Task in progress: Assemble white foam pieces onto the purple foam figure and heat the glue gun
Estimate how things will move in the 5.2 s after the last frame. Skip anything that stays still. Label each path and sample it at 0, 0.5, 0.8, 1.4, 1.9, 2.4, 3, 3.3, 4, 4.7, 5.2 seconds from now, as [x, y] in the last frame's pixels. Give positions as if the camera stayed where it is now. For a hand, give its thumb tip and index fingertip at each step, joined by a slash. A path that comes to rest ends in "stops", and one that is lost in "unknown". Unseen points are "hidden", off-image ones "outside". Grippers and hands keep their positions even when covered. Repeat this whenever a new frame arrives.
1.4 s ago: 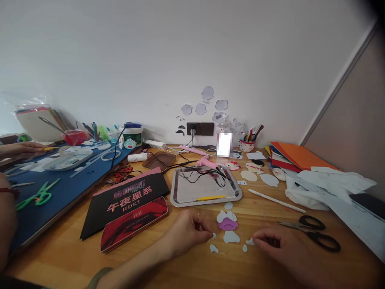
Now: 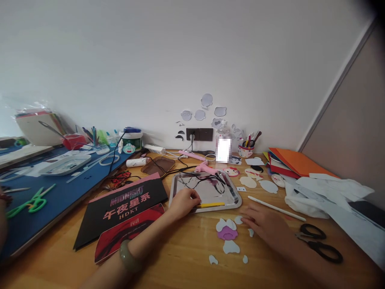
white oval foam piece: [238, 220] [239, 220] [238, 218] [243, 209] [239, 220] [232, 237] [232, 239] [229, 238] [227, 235] [227, 235] [231, 239]
left hand: [199, 200]/[199, 203] [197, 199]/[198, 201] [197, 199]/[198, 200] [197, 194]/[199, 193] [213, 212]/[216, 213] [232, 231]/[234, 230] [216, 225]/[221, 225] [220, 229]/[223, 232] [219, 233]/[223, 235] [221, 235]/[223, 237] [226, 237]/[218, 238]
right hand: [245, 217]/[239, 216] [245, 219]/[240, 220] [245, 219]/[247, 223] [246, 210]/[242, 205] [243, 222]/[239, 217] [239, 243]/[233, 236] [242, 246]/[236, 243] [237, 238]/[233, 240] [234, 231]/[229, 233] [235, 231]/[232, 235] [239, 241]/[233, 237]

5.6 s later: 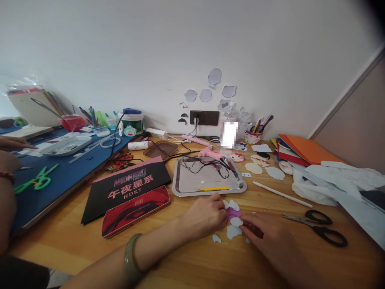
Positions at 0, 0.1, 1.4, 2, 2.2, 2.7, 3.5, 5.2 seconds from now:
left hand: [229, 219]/[221, 219] [228, 218]/[221, 219] [233, 217]/[226, 214] stops
right hand: [244, 225]/[238, 221] [244, 226]/[238, 222] [253, 231]/[245, 228] [251, 229]/[240, 223] [253, 230]/[242, 226] [246, 225]/[238, 220] [237, 217]/[237, 220] unknown

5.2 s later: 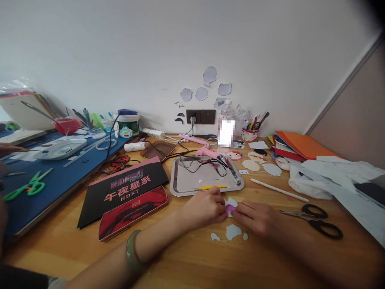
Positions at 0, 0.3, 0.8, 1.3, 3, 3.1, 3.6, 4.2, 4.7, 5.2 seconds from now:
large white lobed foam piece: [233, 232] [233, 232] [233, 232] [233, 232] [233, 232] [233, 232] [232, 229] [235, 221] [232, 223] [237, 224]

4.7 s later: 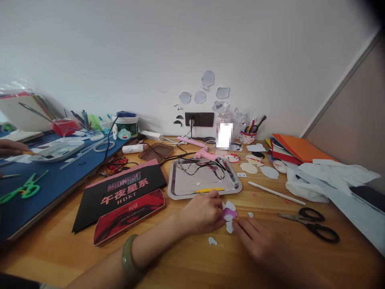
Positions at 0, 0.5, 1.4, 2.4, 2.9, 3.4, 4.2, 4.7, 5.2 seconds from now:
small white notched foam piece: [212, 241] [212, 241] [212, 241] [212, 241] [212, 241] [212, 241] [215, 243] [217, 242] [228, 207]
small white rounded foam piece: [244, 240] [244, 240] [244, 240] [244, 240] [244, 240] [244, 240] [245, 239] [246, 241] [242, 210]
left hand: [226, 220]/[219, 218] [228, 221]/[220, 218] [229, 218]/[219, 218] [225, 216]/[220, 216] [223, 209]/[223, 211] [219, 195]/[221, 197] [210, 241]/[212, 239] [211, 241]/[215, 239] [232, 211]/[228, 208]
right hand: [247, 232]/[233, 223] [253, 234]/[238, 228] [249, 236]/[236, 228] [244, 221]/[232, 222] [243, 218]/[232, 222] [254, 223]/[243, 221] [247, 238]/[239, 238] [250, 240]/[248, 248] [242, 212]/[236, 211]

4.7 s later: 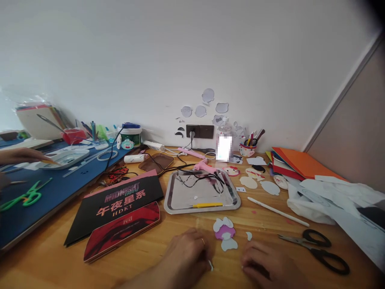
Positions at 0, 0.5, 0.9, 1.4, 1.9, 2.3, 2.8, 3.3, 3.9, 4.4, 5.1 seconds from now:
small white notched foam piece: [211, 266] [224, 225] [222, 221] [222, 223] [224, 233] [224, 229] hidden hidden [217, 226] stops
small white rounded foam piece: [243, 266] [238, 229] [232, 224] [230, 227] [231, 235] hidden hidden hidden [239, 224] stops
left hand: [205, 264]/[210, 261] [227, 230]/[224, 226] [225, 225]/[219, 218] [224, 229]/[219, 222] [226, 238]/[221, 231] [222, 235]/[220, 229] unknown
right hand: [247, 265]/[245, 274] [238, 232]/[232, 230] [230, 226]/[226, 220] [229, 229]/[224, 225] [227, 233]/[231, 238] [248, 179]/[235, 172] [237, 155]/[226, 150] [245, 162]/[240, 163] [237, 225]/[230, 221] [240, 225]/[237, 219] [239, 226]/[236, 221]

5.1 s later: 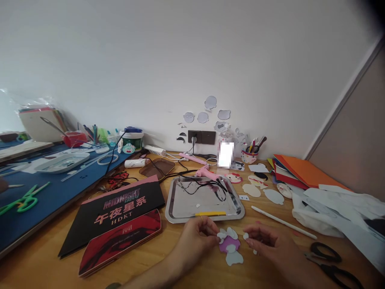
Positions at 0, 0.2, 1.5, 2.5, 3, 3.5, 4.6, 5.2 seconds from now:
small white notched foam piece: [221, 235] [222, 235] [222, 255] stops
small white rounded foam piece: [245, 236] [245, 236] [244, 250] [240, 252] stops
left hand: [221, 240]/[218, 236] [222, 240]/[218, 235] [217, 258]/[220, 256] [211, 253]/[218, 255] [211, 252]/[218, 253] [210, 217]/[208, 224] [209, 209]/[202, 220] [192, 196]/[196, 207]
right hand: [245, 238]/[241, 233] [244, 238]/[241, 234] [246, 247]/[245, 250] [246, 250]/[242, 254] [244, 249]/[242, 255] [255, 232]/[254, 239] [252, 235]/[251, 245] [261, 233]/[256, 233]

